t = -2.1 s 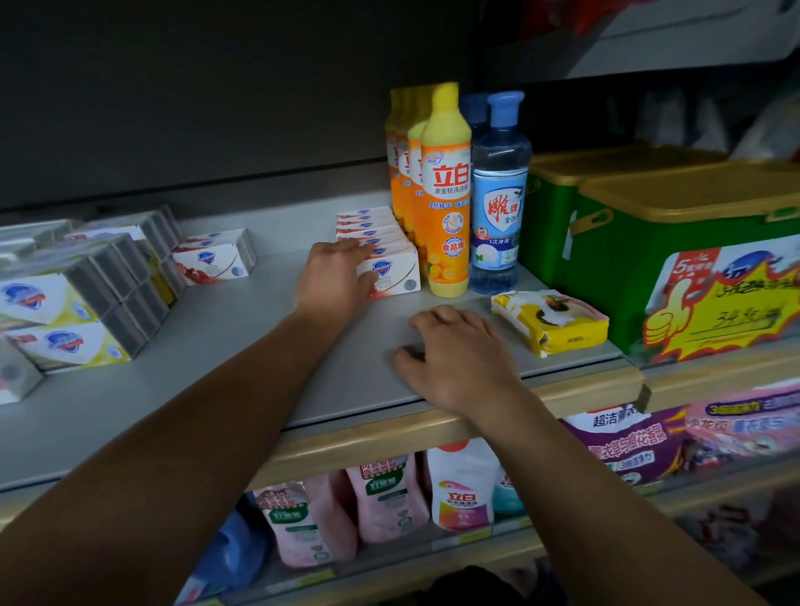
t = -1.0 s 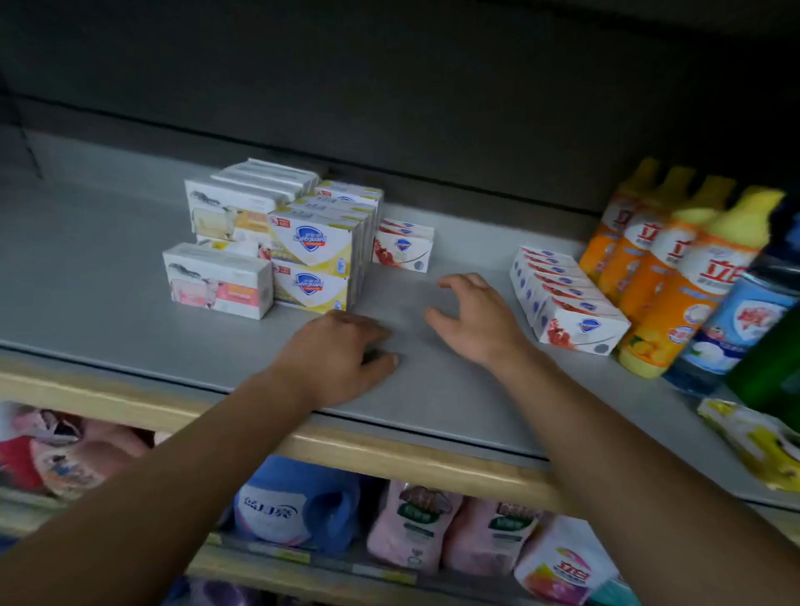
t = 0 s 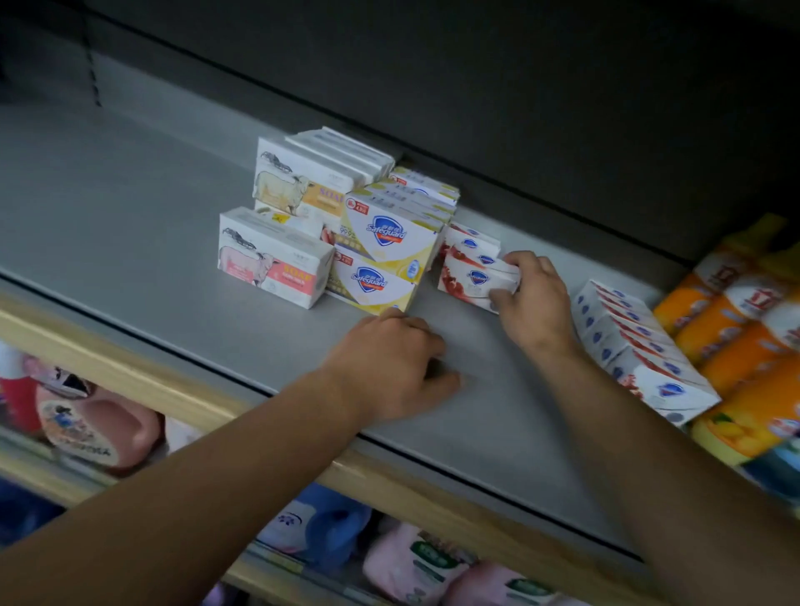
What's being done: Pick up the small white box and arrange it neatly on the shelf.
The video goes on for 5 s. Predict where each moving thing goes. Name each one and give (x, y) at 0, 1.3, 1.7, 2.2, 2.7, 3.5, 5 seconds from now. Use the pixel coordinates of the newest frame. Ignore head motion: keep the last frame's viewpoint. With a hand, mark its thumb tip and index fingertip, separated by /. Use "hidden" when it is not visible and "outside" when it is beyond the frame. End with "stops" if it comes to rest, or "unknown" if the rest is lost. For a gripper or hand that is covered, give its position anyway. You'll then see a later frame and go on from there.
white and red pomegranate soap box: (479, 280) (555, 402) (547, 402) (549, 397) (544, 412) (642, 341) (681, 335)
left hand: (459, 375)/(427, 365) (532, 359)/(480, 391) (526, 372)/(517, 357) (528, 399)/(537, 351) (518, 396)/(530, 359) (637, 342)/(641, 297) (451, 392)/(449, 353)
right hand: (496, 292)/(506, 259) (645, 394)/(569, 432) (582, 431)/(591, 375) (556, 429)/(582, 396) (575, 416)/(587, 380) (665, 469)/(665, 451) (593, 431)/(599, 401)

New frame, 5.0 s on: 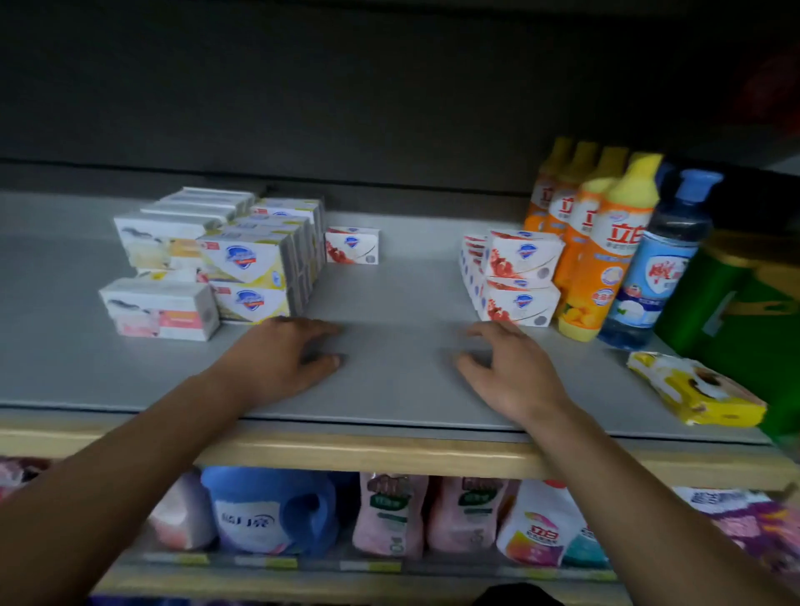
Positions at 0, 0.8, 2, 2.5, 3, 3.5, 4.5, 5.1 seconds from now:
white and red pomegranate soap box: (351, 246) (349, 244) (398, 322) (417, 335) (412, 346) (418, 334) (421, 357) (493, 304)
left hand: (336, 363)/(333, 334) (326, 359)/(325, 346) (376, 313)/(376, 290) (384, 314)/(393, 336) (383, 309)/(394, 323) (401, 360)/(404, 317) (396, 335)/(392, 319) (474, 303)/(476, 269)
right hand: (459, 353)/(466, 329) (349, 258)/(366, 226) (425, 349)/(435, 293) (454, 337)/(448, 332) (445, 351)/(444, 315) (456, 336)/(458, 318) (437, 351)/(448, 326) (536, 377)/(545, 358)

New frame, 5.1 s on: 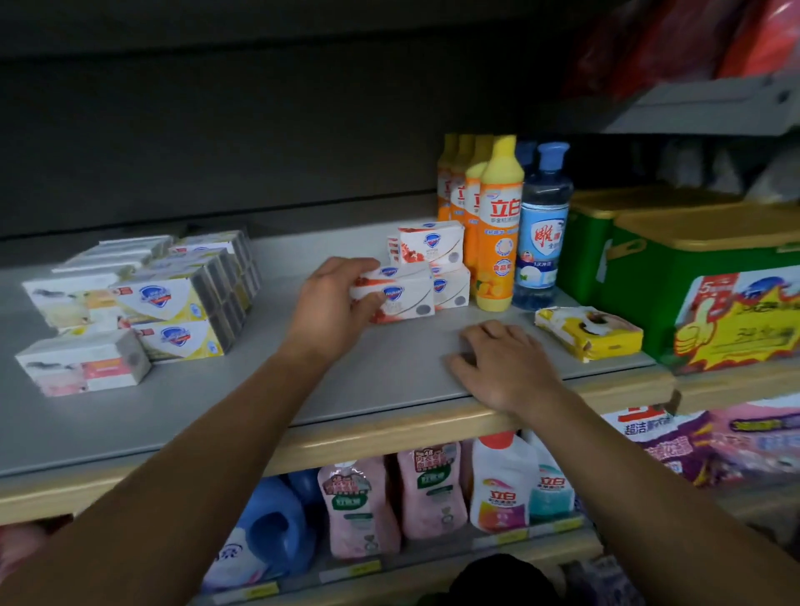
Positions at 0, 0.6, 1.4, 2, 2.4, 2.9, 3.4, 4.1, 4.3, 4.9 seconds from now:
white and red pomegranate soap box: (394, 292) (436, 252) stops
white and yellow soap box: (158, 299) (158, 299) (158, 299) (158, 299) (158, 299) (162, 296) (180, 340) (263, 363) (271, 357) (273, 361)
left hand: (377, 295)/(374, 264) (422, 250)/(417, 228) (429, 255)/(419, 221) (294, 369)/(286, 341) (167, 405)/(145, 425) (156, 409)/(140, 422) (130, 379)/(123, 344) (216, 341)/(242, 360) (211, 336)/(228, 398) (233, 369)/(217, 318)
right hand: (448, 350)/(462, 333) (452, 349)/(463, 335) (451, 350)/(462, 336) (435, 355)/(451, 338) (252, 347)/(262, 316) (184, 317)/(183, 258) (204, 363)/(189, 301) (305, 367)/(299, 333) (314, 334)/(309, 345) (303, 374)/(304, 329)

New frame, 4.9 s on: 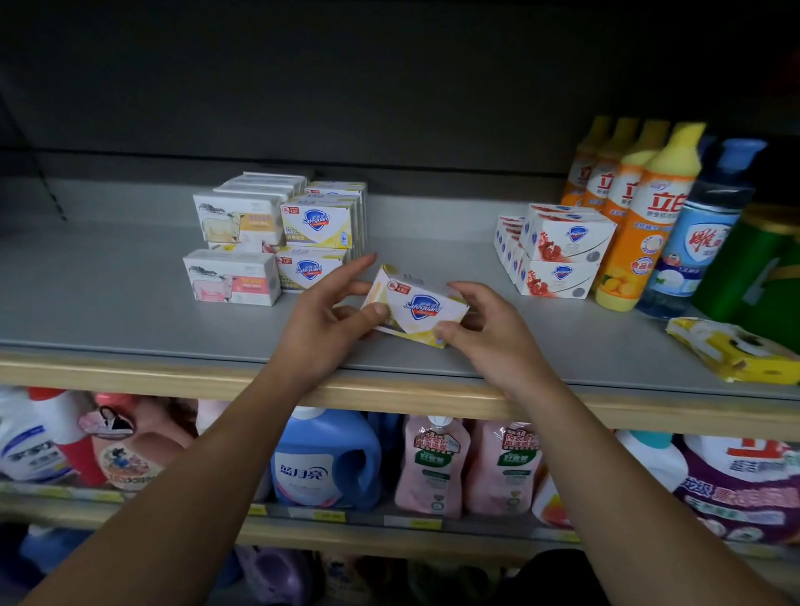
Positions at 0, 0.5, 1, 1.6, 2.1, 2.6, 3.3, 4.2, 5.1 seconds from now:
white and yellow soap box: (416, 309) (415, 304) (433, 309) (473, 232) stops
white and yellow soap box: (310, 269) (310, 269) (310, 269) (310, 269) (310, 269) (310, 269) (310, 269) (339, 306) (437, 299)
left hand: (384, 307)/(378, 257) (384, 310)/(387, 269) (419, 310)/(423, 269) (466, 234)/(464, 212) (478, 235)/(469, 215) (469, 260)/(461, 240) (288, 324)/(268, 337) (315, 307)/(307, 277) (400, 262)/(405, 309)
right hand: (434, 327)/(442, 285) (438, 327)/(443, 292) (496, 299)/(502, 286) (515, 315)/(521, 303) (515, 315)/(520, 304) (517, 318)/(522, 305) (358, 297)/(363, 271) (365, 309)/(356, 286) (479, 279)/(462, 303)

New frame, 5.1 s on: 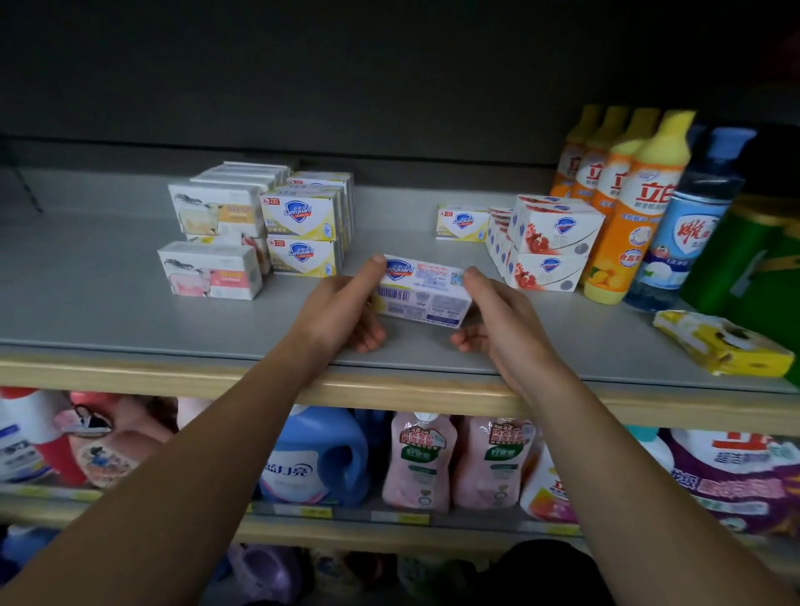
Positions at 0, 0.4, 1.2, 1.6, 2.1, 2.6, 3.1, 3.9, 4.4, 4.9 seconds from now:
white and yellow soap box: (421, 292) (419, 298) (417, 295) (411, 299) (423, 312) (461, 235) (463, 229) stops
left hand: (381, 253)/(388, 302) (391, 275)/(395, 281) (390, 311)/(396, 293) (396, 299)/(394, 268) (415, 314)/(407, 271) (453, 239)/(442, 213) (460, 227)/(452, 212) (355, 308)/(351, 284) (266, 325)/(255, 329) (262, 327)/(248, 335)
right hand: (464, 271)/(447, 296) (449, 294)/(450, 269) (434, 325)/(445, 291) (430, 327)/(435, 281) (475, 284)/(469, 288) (502, 313)/(512, 301) (504, 311)/(508, 297) (474, 310)/(499, 300) (320, 253)/(333, 216) (315, 226)/(318, 182)

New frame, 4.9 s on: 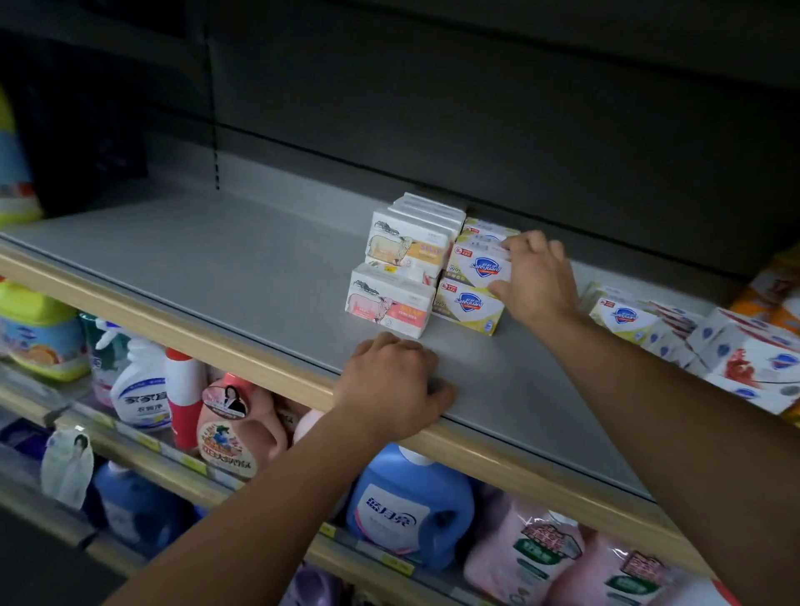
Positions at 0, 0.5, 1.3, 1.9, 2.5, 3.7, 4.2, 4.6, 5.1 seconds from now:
white and yellow soap box: (484, 267) (518, 344) (591, 391) (577, 389) (604, 388) (619, 322) (622, 319) (633, 329) (633, 329)
white and yellow soap box: (469, 305) (469, 305) (469, 305) (469, 305) (469, 305) (469, 305) (469, 305) (469, 305) (493, 318)
left hand: (445, 381)/(419, 379) (486, 353)/(463, 317) (573, 350)/(541, 391) (563, 388)/(553, 347) (604, 380)/(603, 368) (577, 386)/(562, 365) (562, 365)/(553, 349) (509, 307)/(504, 278) (504, 329)/(513, 300)
right hand: (492, 282)/(507, 241) (522, 365)/(532, 315) (650, 377)/(600, 389) (591, 406)/(604, 371) (598, 412)/(610, 366) (632, 333)/(620, 298) (589, 329)/(597, 297) (557, 375)/(560, 352) (561, 376)/(565, 354)

